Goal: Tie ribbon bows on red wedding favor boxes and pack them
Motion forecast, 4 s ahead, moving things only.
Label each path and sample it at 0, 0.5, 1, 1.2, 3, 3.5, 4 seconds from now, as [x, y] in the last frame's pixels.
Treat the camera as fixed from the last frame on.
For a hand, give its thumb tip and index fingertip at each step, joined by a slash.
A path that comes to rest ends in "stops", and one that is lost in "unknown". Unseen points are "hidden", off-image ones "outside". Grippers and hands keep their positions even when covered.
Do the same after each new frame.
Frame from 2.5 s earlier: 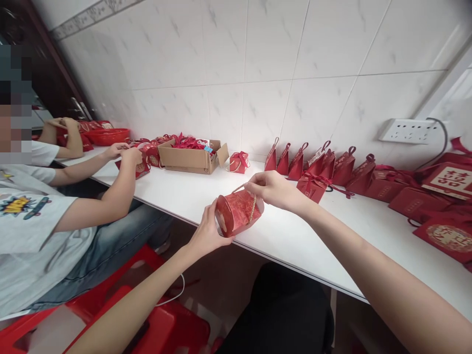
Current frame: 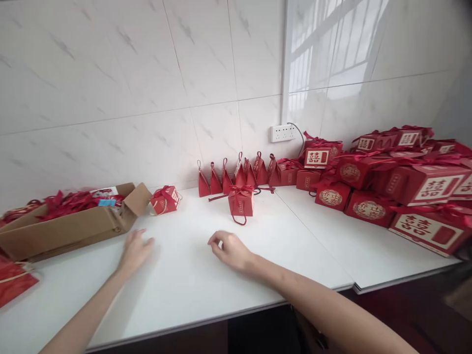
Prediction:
red patterned favor box with gold rope handles: [13, 280] [13, 280] [13, 280] [13, 280] outside [15, 277] [15, 277]
red ribboned favor box with red cord handle: [240, 202] [241, 201] [235, 225] [235, 224] [238, 223] [232, 224] [226, 222]
left hand: [150, 238]/[147, 233] [230, 213]/[226, 208] [224, 211]/[222, 206] [226, 212]/[224, 210] [32, 281]/[19, 277] unknown
right hand: [214, 246]/[208, 247] [244, 204]/[254, 185] [245, 220]/[235, 205] [249, 195]/[245, 208] [247, 226]/[247, 225] stops

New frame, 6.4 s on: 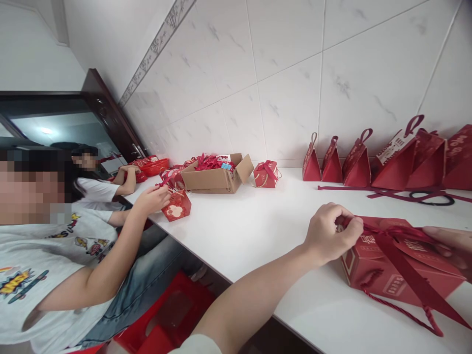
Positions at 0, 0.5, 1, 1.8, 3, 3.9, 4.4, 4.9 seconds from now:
red ribboned favor box with red cord handle: [398, 258] [399, 259] [386, 255] [384, 249] [387, 254] [394, 251] [384, 249] [381, 247]
left hand: [360, 221]/[351, 229] [359, 221]/[350, 229] [354, 213]/[343, 220] [355, 211]/[334, 223] [377, 232]/[365, 214] [354, 226]/[335, 241] [350, 210]/[333, 221] [347, 207]/[334, 218]

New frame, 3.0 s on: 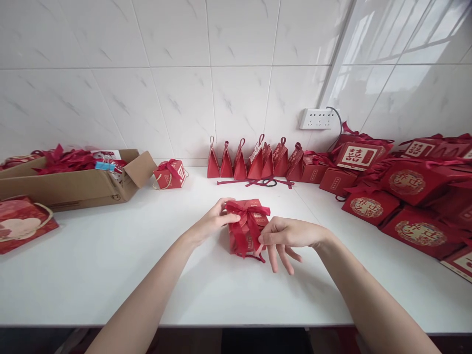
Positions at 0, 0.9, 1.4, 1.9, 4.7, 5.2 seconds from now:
left hand: [241, 214]/[238, 202] [227, 215]/[217, 231] [229, 202]/[220, 214] [228, 200]/[221, 211] [376, 304]/[394, 288] [387, 325]/[404, 300]
right hand: [259, 243]/[260, 261] [264, 238]/[271, 257] [258, 199]/[266, 217] [262, 197]/[269, 218] unknown

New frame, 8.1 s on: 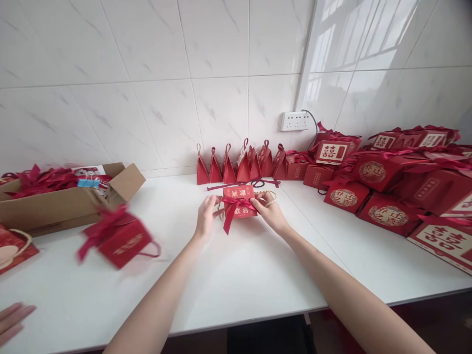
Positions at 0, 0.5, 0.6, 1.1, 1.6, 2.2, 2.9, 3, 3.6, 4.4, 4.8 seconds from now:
red double-happiness favor box with gold handle: [239, 203] [237, 205] [236, 205] [237, 203] [239, 206] [238, 209] [237, 214] [236, 210] [240, 205] hidden hidden
left hand: [216, 195]/[219, 203] [224, 205]/[222, 208] [225, 207]/[222, 210] [224, 201]/[224, 206] [224, 201]/[224, 206] [224, 202]/[223, 208] [224, 204]/[223, 208] [241, 214]/[236, 218] [217, 201]/[214, 208] unknown
right hand: [251, 197]/[257, 201] [251, 197]/[257, 206] [250, 197]/[258, 206] [250, 195]/[257, 205] [252, 194]/[254, 204] [278, 187]/[283, 202] [251, 229]/[251, 186] [247, 226]/[246, 187] [251, 223]/[251, 185] unknown

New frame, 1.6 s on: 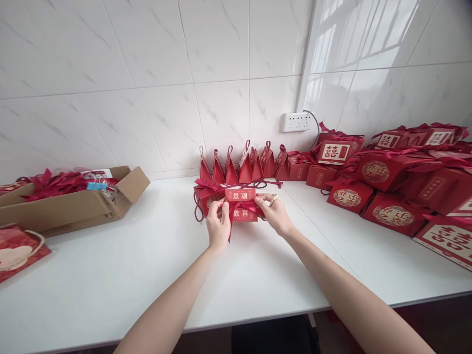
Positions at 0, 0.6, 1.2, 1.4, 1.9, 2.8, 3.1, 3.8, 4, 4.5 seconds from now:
left hand: [227, 201]/[227, 206] [227, 202]/[226, 208] [227, 204]/[227, 208] [244, 214]/[239, 218] [220, 201]/[218, 208] unknown
right hand: [255, 194]/[257, 204] [281, 187]/[286, 202] [254, 228]/[254, 186] [250, 226]/[249, 188] [253, 223]/[253, 185] unknown

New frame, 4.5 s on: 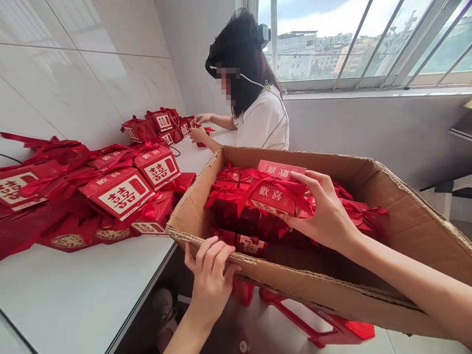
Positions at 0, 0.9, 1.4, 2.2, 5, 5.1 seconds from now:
red double-happiness favor box with gold handle: [279, 191] [280, 188] [313, 152] [231, 167] hidden hidden
left hand: [234, 256]/[232, 248] [227, 251]/[232, 251] [235, 255]/[234, 244] [227, 279]/[239, 247] unknown
right hand: [283, 210]/[289, 174] [287, 208]/[290, 173] [309, 166]/[333, 137] [234, 172]/[236, 152] unknown

